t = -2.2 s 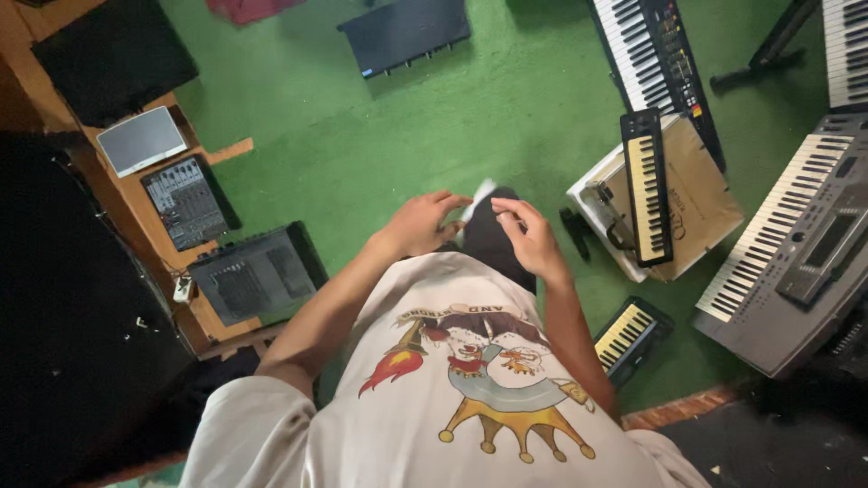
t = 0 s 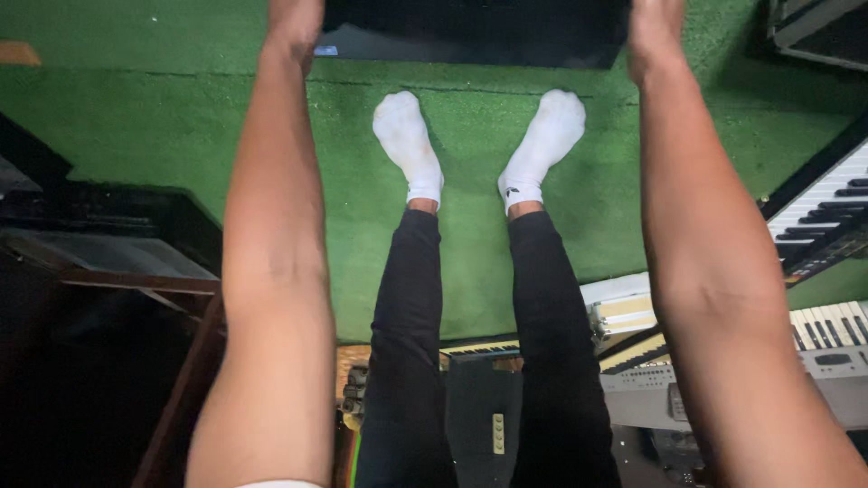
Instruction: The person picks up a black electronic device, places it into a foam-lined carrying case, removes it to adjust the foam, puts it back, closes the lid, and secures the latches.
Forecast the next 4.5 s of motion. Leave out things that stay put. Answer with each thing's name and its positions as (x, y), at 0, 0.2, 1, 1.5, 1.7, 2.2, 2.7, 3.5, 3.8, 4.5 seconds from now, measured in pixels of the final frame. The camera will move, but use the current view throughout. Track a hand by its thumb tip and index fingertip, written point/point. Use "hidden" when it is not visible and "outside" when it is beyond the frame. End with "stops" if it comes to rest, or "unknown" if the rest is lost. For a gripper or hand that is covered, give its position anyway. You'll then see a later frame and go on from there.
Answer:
black Ashley rack audio device: hidden (480, 23) (493, 78) (529, 137) (559, 241) (554, 400) (428, 448) (311, 434) (278, 423) (198, 400)

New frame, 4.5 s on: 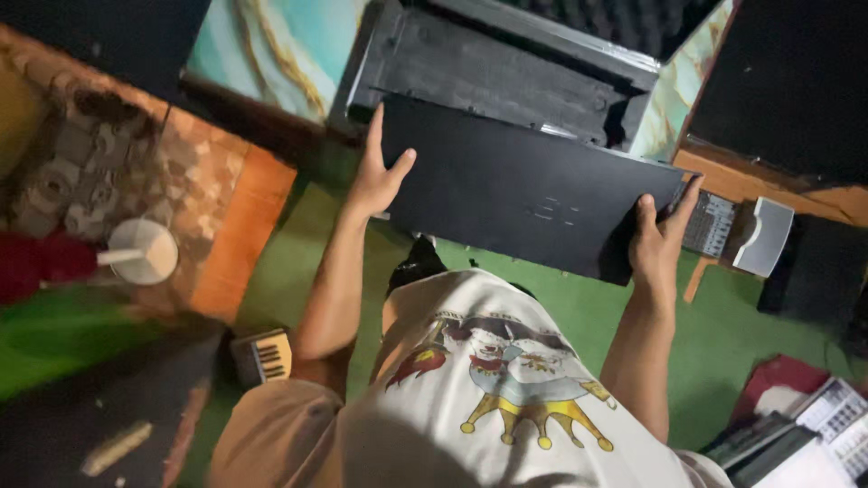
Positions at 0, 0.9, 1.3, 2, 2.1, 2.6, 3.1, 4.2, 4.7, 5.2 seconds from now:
black Ashley rack audio device: (518, 187) (499, 124) (502, 112) (490, 92) (490, 90) (504, 102) (498, 114) (584, 87) (587, 18) outside
left hand: (411, 149)/(381, 101) (405, 68)/(393, 10) (401, 55)/outside (371, 55)/(359, 11) (375, 57)/(360, 8) (502, 77)/(523, 39) (573, 87)/(559, 71) (626, 24)/outside outside (367, 40)/(388, 6)
right hand: (647, 196)/(702, 169) (612, 158)/(647, 142) (605, 150)/(641, 129) (587, 186)/(614, 176) (584, 194)/(610, 188) (555, 226)/(546, 222) (515, 218)/(509, 206) (543, 189)/(575, 168) (530, 169)/(539, 144) (539, 169)/(560, 139)

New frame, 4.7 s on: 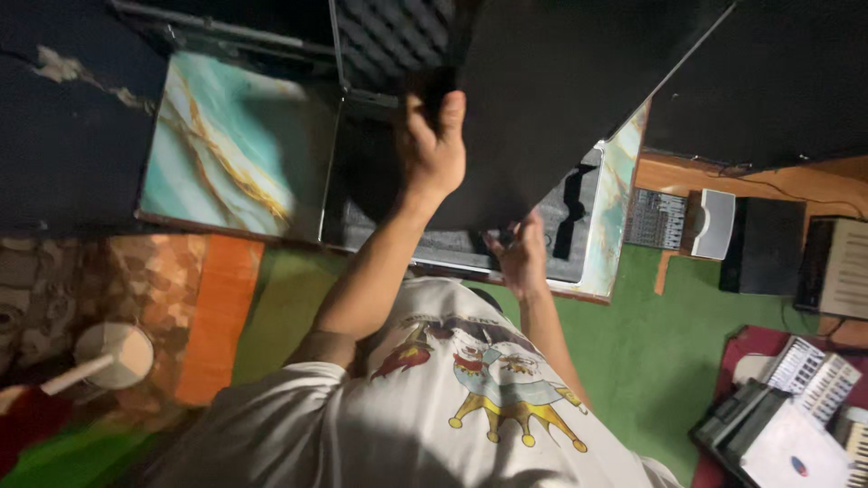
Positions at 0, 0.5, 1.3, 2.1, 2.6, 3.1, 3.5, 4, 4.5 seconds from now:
black Ashley rack audio device: (542, 95) (439, 110) (484, 164) (489, 174) (485, 176) (483, 178) (472, 172) stops
left hand: (459, 94)/(438, 77) (368, 174)/(373, 138) (325, 192)/(363, 171) (380, 214)/(363, 198) (375, 215)/(367, 207) (371, 210)/(349, 197) (338, 193)/(340, 203) (391, 194)/(380, 154) (386, 191)/(374, 153)
right hand: (536, 224)/(535, 197) (545, 222)/(553, 188) (588, 191)/(612, 161) (593, 189)/(620, 151) (590, 190)/(613, 159) (592, 182)/(602, 170) (580, 173)/(585, 150) (580, 182)/(580, 156) (575, 180)/(576, 154)

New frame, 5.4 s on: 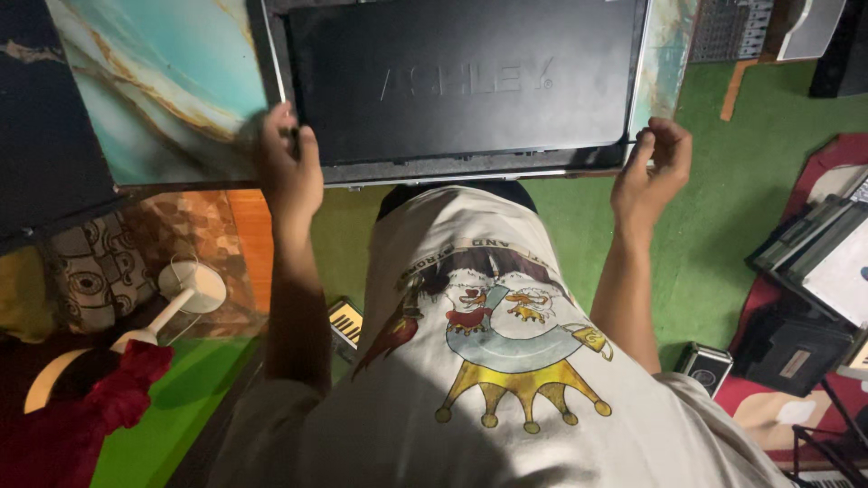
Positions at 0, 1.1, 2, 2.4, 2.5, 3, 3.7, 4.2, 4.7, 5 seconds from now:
black Ashley rack audio device: (464, 79) (466, 87) (463, 84) (454, 66) (456, 64) (469, 54) (445, 75) (535, 53) (716, 73) (681, 48)
left hand: (309, 132)/(289, 105) (353, 166)/(311, 157) (333, 158)/(303, 149) (327, 157)/(296, 156) (319, 154)/(293, 153) (350, 145)/(325, 124) (326, 138)/(239, 90) (474, 66)/outside (553, 91)/outside (443, 136)/(402, 100)
right hand: (650, 131)/(655, 119) (601, 15)/(615, 3) (602, 35)/outside (647, 14)/outside (648, 12)/outside (643, 4)/outside (723, 21)/outside outside outside (859, 95)/(862, 9)

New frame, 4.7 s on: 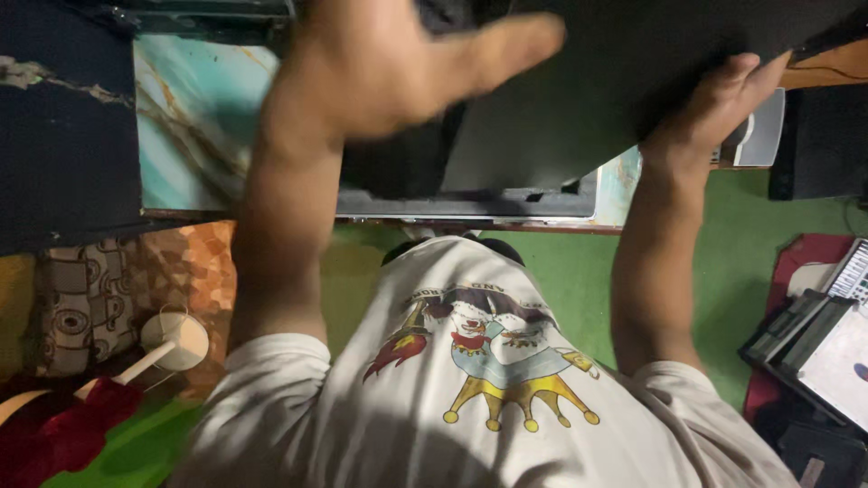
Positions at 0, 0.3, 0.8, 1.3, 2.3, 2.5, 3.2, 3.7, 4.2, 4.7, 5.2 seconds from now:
black Ashley rack audio device: (597, 75) (587, 71) (529, 78) (473, 112) (451, 109) (452, 117) (443, 112) (460, 115) (436, 143) (437, 141) (436, 133)
foam-lined aluminum-edged carrying case: (454, 142) (454, 142) (454, 142) (454, 142) (454, 142) (454, 142) (440, 115) (460, 115) (440, 135) (437, 135) (437, 129)
left hand: (465, 89)/outside (407, 157)/(372, 132) (380, 109)/(356, 88) (320, 89)/(258, 55) (326, 92)/(297, 69) (328, 93)/(309, 77) (327, 90)/(310, 108) (330, 55)/(317, 50) (327, 97)/(316, 86) (301, 96)/(289, 81) (326, 146)/(300, 124)
right hand: (735, 80)/(751, 1) (727, 92)/(723, 35) (667, 148)/(642, 98) (631, 126)/(644, 91) (571, 132)/(591, 104) (565, 150)/(590, 129) (574, 121)/(589, 136) (606, 72)/(615, 43) (546, 79)/(547, 66) (542, 77)/(547, 57) (551, 89)/(561, 55)

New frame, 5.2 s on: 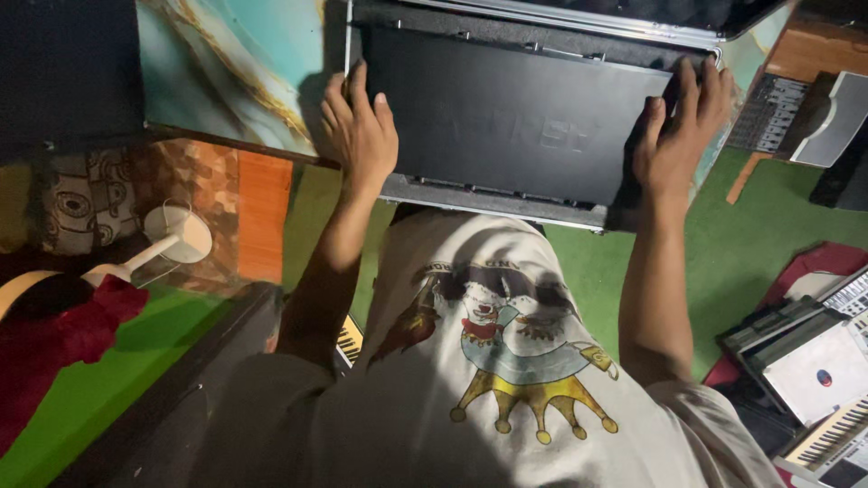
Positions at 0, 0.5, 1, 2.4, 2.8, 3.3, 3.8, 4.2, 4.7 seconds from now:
black Ashley rack audio device: (509, 119) (505, 131) (534, 107) (524, 115) (525, 101) (526, 101) (523, 109) (510, 108) (511, 105)
foam-lined aluminum-edged carrying case: (513, 117) (511, 125) (533, 101) (516, 128) (514, 121) stops
left hand: (379, 100)/(357, 68) (389, 113)/(357, 77) (372, 68)/(343, 41) (384, 64)/(372, 73) (419, 91)/(394, 43) (417, 89)/(392, 44) (397, 68)/(370, 42) (389, 69)/(351, 39) (380, 56)/(368, 30)
right hand: (654, 104)/(681, 69) (636, 110)/(670, 72) (725, 97)/(758, 71) (689, 123)/(697, 107) (652, 135)/(675, 112) (650, 134)/(681, 109) (649, 109)/(692, 104) (653, 99)/(674, 96) (656, 102)/(676, 84)

